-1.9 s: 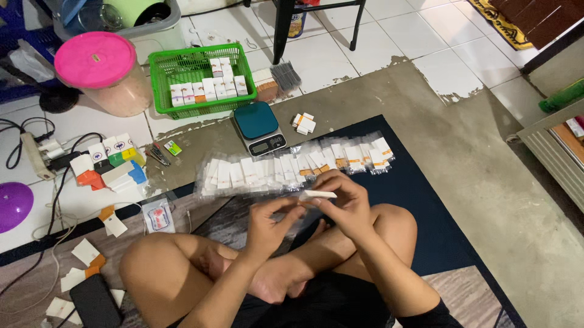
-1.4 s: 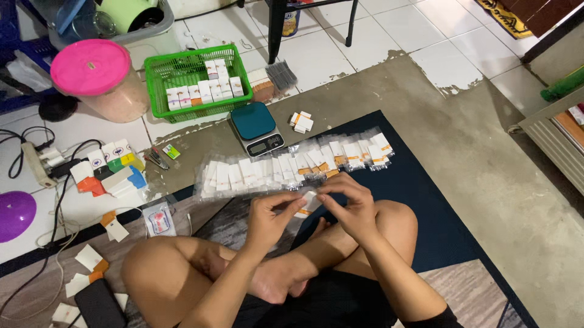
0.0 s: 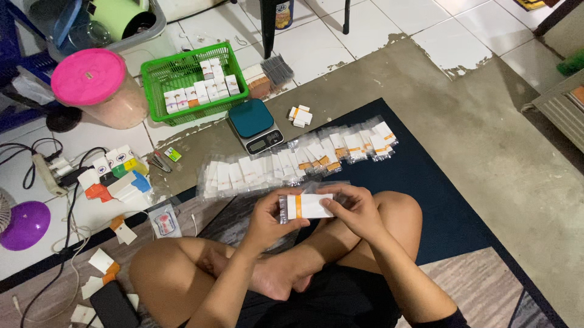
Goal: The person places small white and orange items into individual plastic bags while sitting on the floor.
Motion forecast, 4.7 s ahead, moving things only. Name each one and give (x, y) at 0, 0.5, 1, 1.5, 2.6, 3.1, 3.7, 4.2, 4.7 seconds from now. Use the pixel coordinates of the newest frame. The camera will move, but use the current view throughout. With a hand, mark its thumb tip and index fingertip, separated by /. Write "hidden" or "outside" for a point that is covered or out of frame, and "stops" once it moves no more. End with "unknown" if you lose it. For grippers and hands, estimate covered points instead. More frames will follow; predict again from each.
white packet with orange stripe: (309, 206) (321, 223) (355, 196) (385, 148) (372, 147) stops
small clear plastic bag: (307, 204) (321, 218) (354, 194) (384, 150) (373, 149) stops
pack of plastic bags with red and blue label: (164, 223) (164, 223) (164, 223) (164, 223) (163, 218) (193, 193) (249, 212) (255, 214) (260, 215)
left hand: (309, 225)/(299, 193) (317, 214)/(316, 209) (341, 200)/(343, 197) (355, 239)/(358, 214) (160, 219)/(152, 221) (198, 191)/(191, 201) (254, 211)/(249, 191) (261, 197)/(262, 192) (264, 199)/(264, 196)
right hand: (322, 200)/(318, 191) (329, 212)/(322, 210) (368, 196)/(366, 190) (389, 149)/(389, 148) (322, 193)/(321, 187) (288, 198)/(284, 189) (256, 176)/(250, 176) (273, 173)/(259, 168) (283, 170)/(279, 167)

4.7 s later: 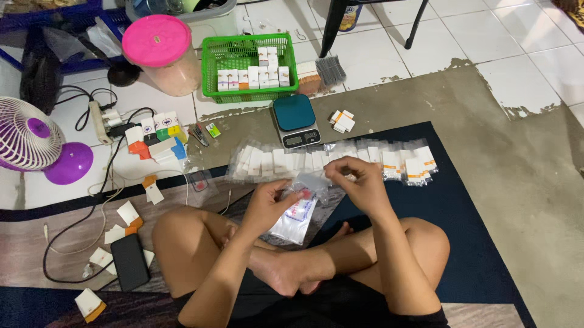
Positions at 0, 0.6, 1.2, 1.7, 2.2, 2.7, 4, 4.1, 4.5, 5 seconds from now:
pack of plastic bags with red and blue label: (296, 210) (297, 209) (299, 207) (287, 197) (267, 193) (276, 206) (295, 219) (296, 217) (287, 215) (271, 200)
small clear plastic bag: (312, 182) (324, 177) (344, 169) (369, 171) (310, 205) (305, 207) (308, 211) stops
small clear plastic bag: hidden hidden hidden hidden hidden hidden hidden hidden (322, 199) (307, 212)
left hand: (302, 195)/(303, 192) (303, 198)/(301, 200) (302, 199)/(302, 195) (286, 191)/(283, 184) (263, 180)/(261, 176) (277, 186)/(276, 188) (297, 208)/(294, 208) (295, 209)/(293, 209) (286, 208)/(284, 207) (269, 193)/(267, 192)
right hand: (328, 172)/(325, 168) (328, 177)/(330, 173) (327, 180)/(329, 172) (353, 178)/(355, 171) (313, 200)/(315, 196) (318, 207)/(324, 194) (318, 193)/(317, 191) (322, 191)/(322, 189) (338, 184)/(336, 185) (318, 200)/(321, 202)

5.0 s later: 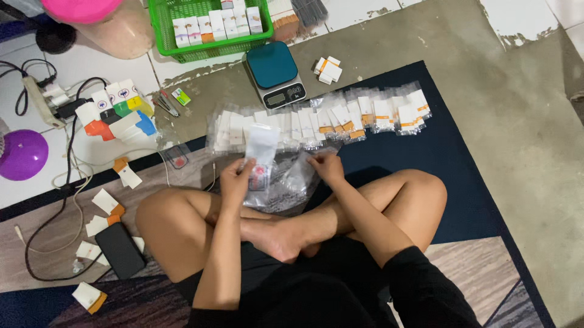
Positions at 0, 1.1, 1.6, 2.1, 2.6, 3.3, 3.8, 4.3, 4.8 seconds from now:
pack of plastic bags with red and blue label: (259, 167) (276, 181) (278, 181) (277, 180) (272, 180) (261, 156) (267, 176) (234, 161) (175, 154)
small clear plastic bag: hidden hidden hidden (302, 158) (306, 164) (295, 176) stops
left hand: (256, 159)/(253, 159) (275, 174)/(273, 171) (274, 175)/(273, 173) (274, 174)/(272, 172) (271, 173)/(269, 170) (256, 157)/(255, 158) (269, 160)/(267, 158) (229, 148)/(223, 139) (161, 136)/(156, 131)
right hand: (309, 159)/(313, 160) (303, 156)/(306, 152) (311, 148)/(309, 150) (313, 148)/(314, 147) (321, 144)/(319, 143) (306, 147)/(307, 136) (282, 158)/(280, 154) (312, 148)/(311, 143) (317, 163)/(322, 155)

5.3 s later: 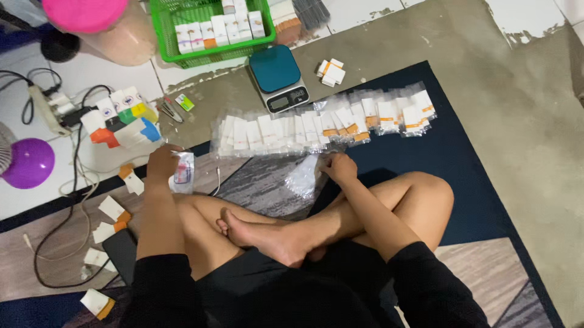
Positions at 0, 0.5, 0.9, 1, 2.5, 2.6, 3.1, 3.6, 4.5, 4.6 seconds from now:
small clear plastic bag: (306, 176) (305, 175) (300, 173) (299, 175) (299, 150) (298, 149) (298, 149) (296, 149) (300, 153) (300, 158)
white packet with orange stripe: hidden hidden hidden hidden (327, 72) (327, 73) (327, 69) (328, 63) (338, 66) (360, 79)
left hand: (178, 154)/(183, 149) (181, 151)/(178, 141) (229, 159)/(229, 148) (274, 169)/(269, 153) (295, 150)/(297, 151) (295, 149)/(297, 150) (295, 151)/(298, 152) (296, 152)/(298, 152) (296, 151)/(297, 154) (292, 154)/(292, 156)
right hand: (321, 170)/(328, 165) (318, 172)/(323, 170) (318, 170)/(320, 168) (313, 177)/(315, 174) (327, 72)/(328, 63) (327, 76)/(329, 65) (323, 80)/(329, 61) (332, 65)/(332, 64) (346, 70)/(346, 65) (363, 80)/(364, 76)

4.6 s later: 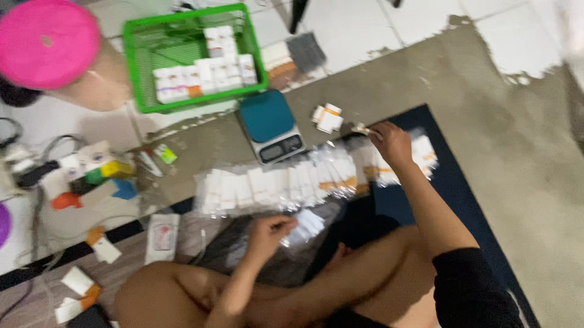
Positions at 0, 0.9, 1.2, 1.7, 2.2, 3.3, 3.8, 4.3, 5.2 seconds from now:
small clear plastic bag: (304, 227) (321, 249) (330, 254) (363, 283) (366, 307) (373, 315) (351, 278) (343, 286) (365, 242)
white packet with orange stripe: (367, 131) (448, 241) (451, 237) (422, 284) (405, 312) (386, 309) (360, 271) (341, 292) (364, 249)
left hand: (295, 223)/(295, 223) (324, 248)/(323, 248) (334, 253)/(334, 253) (370, 301)/(369, 292) (367, 323)/(366, 315) (376, 323)/(377, 318) (345, 286)/(342, 277) (346, 282)/(346, 279) (360, 259)/(359, 254)
right hand: (370, 133)/(371, 129) (452, 248)/(456, 246) (456, 244)/(459, 242) (449, 302)/(443, 293) outside (407, 323)/(401, 313) (390, 281)/(393, 277) (371, 308)/(361, 303) (372, 262)/(374, 249)

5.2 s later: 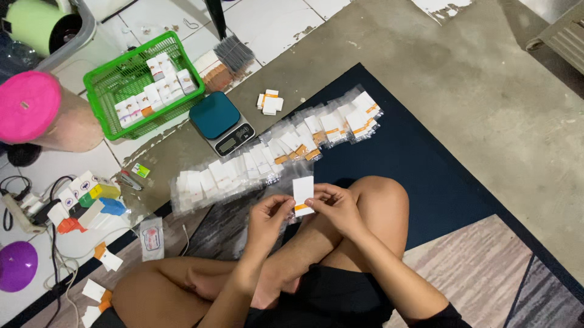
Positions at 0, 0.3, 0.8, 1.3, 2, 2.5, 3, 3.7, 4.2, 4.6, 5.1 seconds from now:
small clear plastic bag: hidden hidden (270, 202) (267, 201) (264, 213) (261, 210) (263, 217) (257, 204) (256, 199) (256, 195) (255, 192)
small clear plastic bag: (302, 190) (332, 168) (365, 108) (356, 123) stops
white packet with orange stripe: (303, 196) (335, 165) (366, 105) (355, 121) stops
white packet with orange stripe: (270, 103) (270, 103) (270, 103) (270, 103) (270, 103) (270, 103) (270, 103) (270, 103) (274, 103) (273, 103) (273, 123)
left hand: (294, 202)/(294, 199) (299, 210)/(289, 184) (259, 206)/(250, 201) (256, 213)/(254, 213) (246, 220)/(249, 219) (246, 219)/(250, 214) (257, 212)/(256, 208) (244, 199)/(248, 198) (250, 198)/(255, 200) (250, 197)/(254, 199) (248, 196)/(252, 194)
right hand: (303, 201)/(304, 190) (338, 163)/(341, 154) (361, 119)/(368, 106) (315, 157)/(312, 152) (271, 198)/(275, 191) (266, 187)/(264, 181) (256, 206)/(256, 209) (280, 131)/(279, 126) (273, 105)/(275, 88) (274, 105)/(276, 91) (269, 126)/(270, 122)

